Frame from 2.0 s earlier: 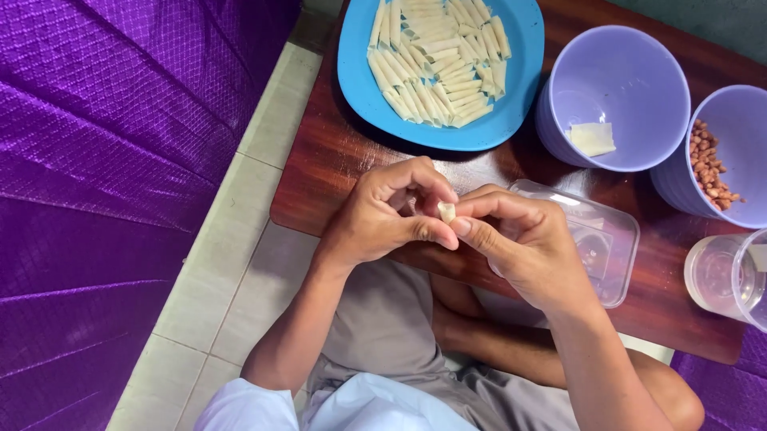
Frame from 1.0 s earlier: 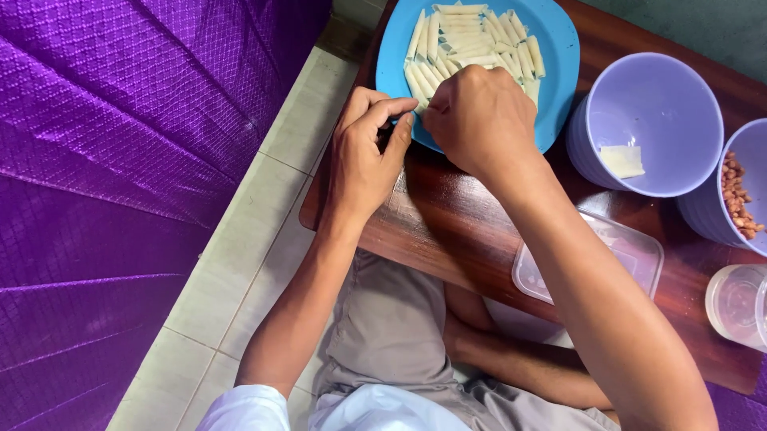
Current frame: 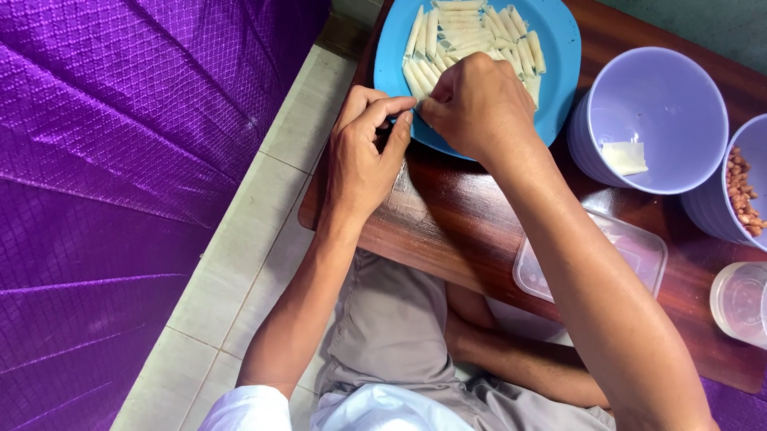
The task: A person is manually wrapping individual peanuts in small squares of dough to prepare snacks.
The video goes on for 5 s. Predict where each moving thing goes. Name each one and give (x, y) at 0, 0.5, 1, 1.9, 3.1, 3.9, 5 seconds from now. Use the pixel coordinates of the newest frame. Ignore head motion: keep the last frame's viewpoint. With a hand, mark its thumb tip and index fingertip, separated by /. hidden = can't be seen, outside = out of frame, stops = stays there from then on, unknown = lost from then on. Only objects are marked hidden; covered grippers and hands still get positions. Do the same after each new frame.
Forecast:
left hand: (405, 115)/(416, 101) (405, 116)/(415, 102) (405, 117)/(416, 103) (406, 118)/(416, 105) (409, 118)/(419, 106) (404, 118)/(417, 104) (667, 104)/(704, 80)
right hand: (435, 107)/(433, 114) (436, 99)/(440, 110) (430, 106)/(435, 117) (433, 105)/(446, 121) (435, 109)/(436, 118) (494, 102)/(495, 114) (659, 143)/(645, 157)

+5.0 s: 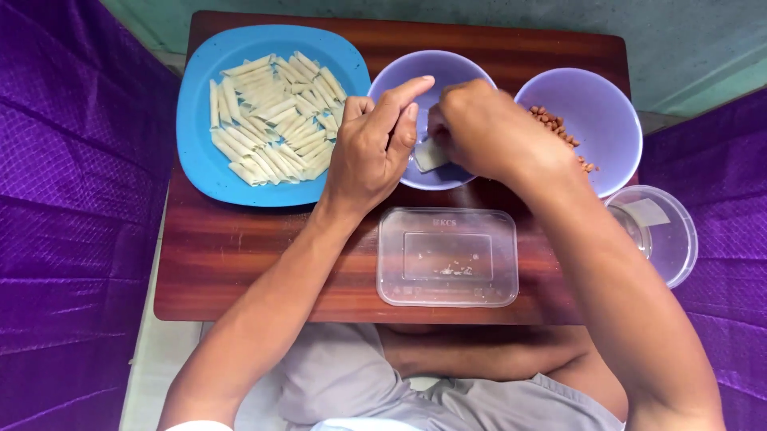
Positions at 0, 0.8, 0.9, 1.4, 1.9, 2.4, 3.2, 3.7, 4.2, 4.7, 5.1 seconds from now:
thin pointed dough sheet: (430, 154) (454, 123) (454, 124) (500, 192) (462, 258) (461, 261) (458, 254) (456, 262) (457, 267) (454, 244) (477, 246)
left hand: (411, 113)/(430, 83) (425, 121)/(441, 95) (448, 141)/(447, 115) (433, 124)/(441, 107) (462, 232)/(475, 221) (453, 272)/(459, 246) (452, 272)/(448, 248) (451, 249)/(463, 221) (470, 249)/(452, 199) (443, 224)/(439, 200) (477, 235)/(475, 205)
right hand: (458, 133)/(454, 148) (474, 113)/(474, 118) (473, 112)/(472, 115) (526, 195)/(515, 171) (474, 240)/(465, 221) (483, 265)/(468, 254) (471, 258)/(471, 253) (476, 255)/(486, 234) (478, 253)/(492, 211) (475, 239)/(480, 212) (488, 243)/(512, 197)

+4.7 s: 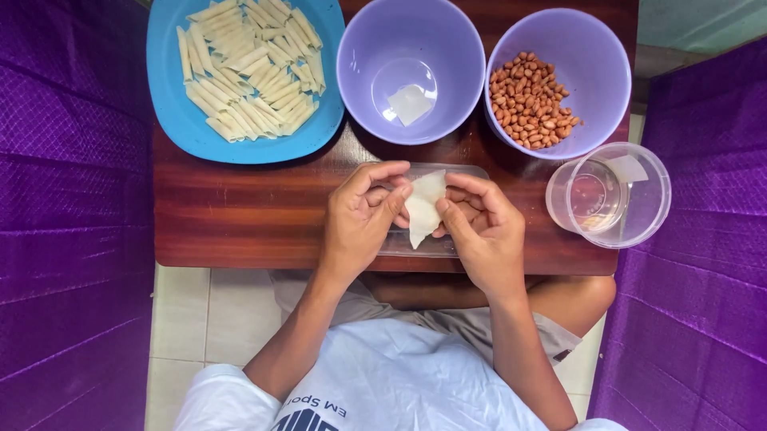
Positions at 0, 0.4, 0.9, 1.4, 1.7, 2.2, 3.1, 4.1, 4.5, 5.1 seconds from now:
thin pointed dough sheet: (423, 206) (437, 214) (439, 223) (438, 232) (438, 245) (434, 244) (426, 225) (436, 267) (428, 252) (445, 223)
left hand: (408, 189)/(406, 164) (429, 207)/(427, 178) (430, 239)/(434, 210) (442, 253)/(434, 211) (429, 243)/(432, 228) (435, 238)/(441, 230) (424, 212)/(420, 219) (442, 246)/(440, 253) (426, 250)/(415, 260) (418, 243)/(426, 243)
right hand: (442, 203)/(449, 175) (447, 210)/(472, 166) (463, 221)/(453, 204) (447, 234)/(448, 233) (432, 246)/(451, 208) (456, 224)/(454, 213) (443, 223)/(439, 208) (439, 248)/(437, 235) (433, 238)/(430, 226) (485, 195)/(480, 191)

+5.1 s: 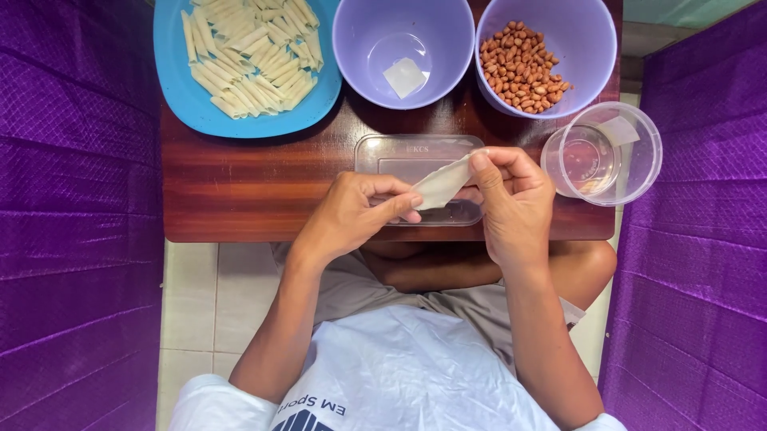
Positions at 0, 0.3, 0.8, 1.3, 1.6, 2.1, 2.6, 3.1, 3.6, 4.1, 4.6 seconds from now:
thin pointed dough sheet: (442, 183) (441, 155) (424, 189) (437, 189) (437, 199) (428, 199) (413, 172) (424, 189) (426, 179) (418, 172) (431, 198)
left hand: (417, 200)/(425, 202) (410, 169)/(417, 157) (413, 193)/(419, 150) (426, 182)/(425, 179) (430, 196)/(430, 185) (423, 204)/(424, 186) (389, 183)/(384, 164) (407, 203)/(419, 195) (407, 186)/(402, 172) (419, 189)/(409, 175) (476, 123)/(503, 95)
right hand: (479, 155)/(476, 153) (461, 155)/(470, 133) (458, 183)/(444, 188) (484, 178)/(475, 170) (456, 193)/(460, 161) (438, 178)/(453, 140) (439, 173)/(439, 161) (452, 172)/(442, 158) (434, 207)/(436, 198) (435, 203)/(430, 195) (500, 101)/(503, 37)

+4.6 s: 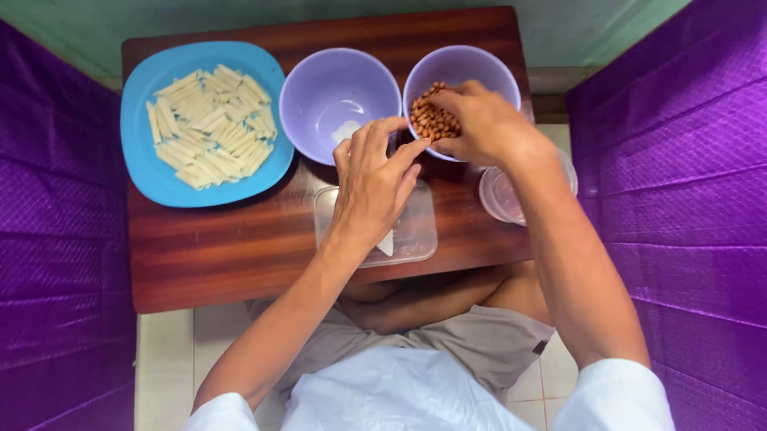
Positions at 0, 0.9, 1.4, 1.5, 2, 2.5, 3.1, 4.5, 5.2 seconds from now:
thin pointed dough sheet: (386, 239) (386, 239) (386, 239) (386, 239) (376, 209) (375, 209) (373, 205) stops
single peanut: hidden (461, 127) (456, 126) (438, 174) (390, 240) (384, 244) hidden hidden hidden
left hand: (411, 168)/(427, 144) (423, 153)/(428, 140) (419, 171)/(421, 157) (396, 206)/(399, 197) (375, 234)/(379, 230) (378, 241)/(379, 240) (379, 240)/(377, 237) (377, 239)/(373, 231) (377, 233)/(373, 233)
right hand: (433, 146)/(426, 96) (471, 131)/(485, 137) (464, 131)/(461, 127) (445, 176)/(441, 173) (395, 237)/(390, 238) (391, 243)/(385, 240) (383, 233)/(384, 232) stops

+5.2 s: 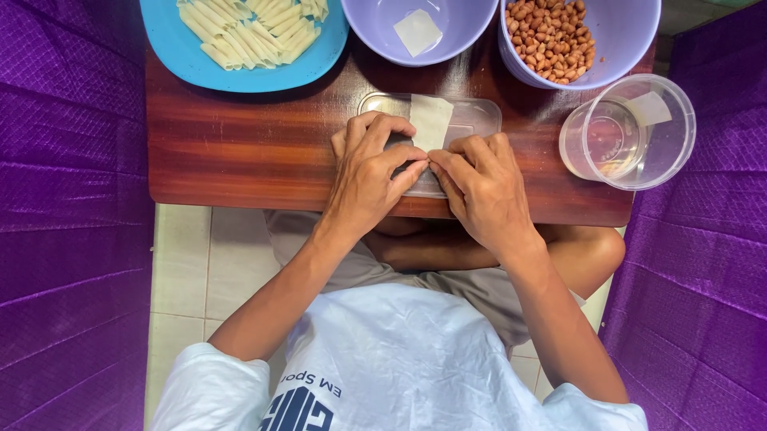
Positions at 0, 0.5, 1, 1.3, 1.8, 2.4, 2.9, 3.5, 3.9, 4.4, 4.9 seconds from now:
thin pointed dough sheet: (430, 126) (434, 128) (434, 126) (436, 132) (436, 130) (434, 125) (435, 134) (438, 132) (429, 145) (428, 141) (430, 139)

